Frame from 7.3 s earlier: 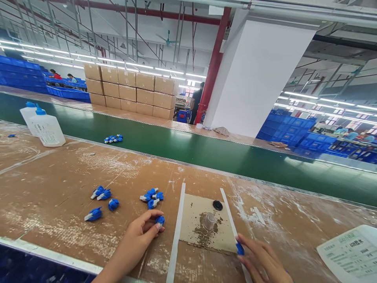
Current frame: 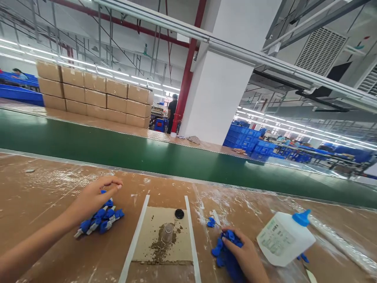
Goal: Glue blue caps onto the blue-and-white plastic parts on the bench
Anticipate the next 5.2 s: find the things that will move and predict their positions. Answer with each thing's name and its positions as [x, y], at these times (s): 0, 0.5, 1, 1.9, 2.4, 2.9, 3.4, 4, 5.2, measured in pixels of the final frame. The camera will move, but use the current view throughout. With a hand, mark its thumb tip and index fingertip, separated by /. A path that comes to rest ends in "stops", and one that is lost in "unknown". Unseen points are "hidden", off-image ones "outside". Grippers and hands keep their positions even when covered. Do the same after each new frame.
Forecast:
white glue bottle with blue nozzle: [285, 239] [285, 236] [258, 230] [204, 220] [200, 221] [220, 211] [271, 228] [251, 233] [251, 233]
handful of blue caps: [229, 253] [220, 257] stops
left hand: [123, 187]/[122, 188] [116, 184]/[117, 183] [121, 194]/[125, 195] [123, 213]/[132, 210] [123, 220]/[133, 216] [123, 219]/[134, 214] [125, 224]/[134, 216] [128, 223]/[135, 216] [136, 226]/[146, 221]
right hand: [224, 235]/[223, 229] [263, 246]/[278, 239] unknown

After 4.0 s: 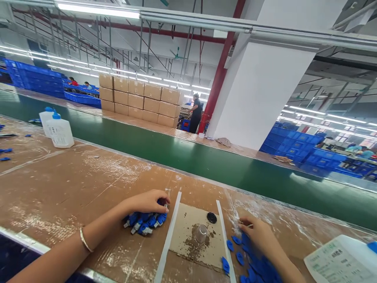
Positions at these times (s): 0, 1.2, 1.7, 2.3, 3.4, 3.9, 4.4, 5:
blue-and-white plastic part: hidden hidden [175, 244] [176, 247] [121, 199] stops
blue cap: hidden hidden [212, 240] [197, 241] hidden hidden hidden hidden
blue cap: hidden hidden hidden hidden [230, 262] hidden hidden [193, 247]
left hand: [166, 210]/[171, 205] [174, 214]/[182, 212] [178, 242]/[179, 235] [177, 246]/[177, 239] [127, 198]/[129, 193] [161, 227]/[165, 221] [169, 248]/[173, 231] [167, 248]/[172, 227]
right hand: [242, 222]/[240, 222] outside/[217, 281] [217, 249]/[211, 229] [202, 246]/[206, 225] [229, 263]/[225, 256] unknown

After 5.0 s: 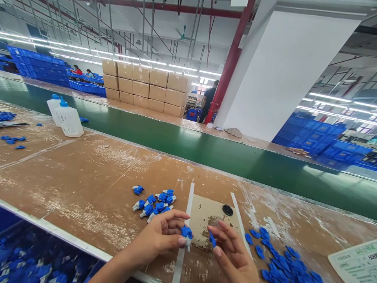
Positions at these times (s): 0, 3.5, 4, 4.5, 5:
blue-and-white plastic part: [187, 234] [95, 170] stops
blue-and-white plastic part: hidden [163, 213] [189, 237] [192, 238] [181, 231]
blue cap: hidden [227, 246] [219, 229] [196, 239] hidden
left hand: [187, 241]/[189, 219] [168, 217]/[164, 207] [191, 236]/[194, 228] [193, 245]/[193, 223] [188, 234]/[187, 220]
right hand: [218, 245]/[220, 224] [227, 251]/[223, 239] [221, 234]/[216, 223] [199, 247]/[196, 232] [215, 247]/[216, 230]

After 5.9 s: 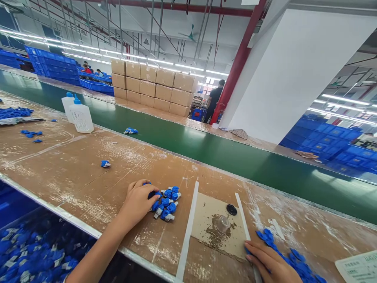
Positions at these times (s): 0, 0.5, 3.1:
left hand: [157, 194]/[159, 193] [149, 191]/[150, 194] [150, 209]/[158, 206]
right hand: [248, 255]/[243, 245] [232, 230]/[231, 217] unknown

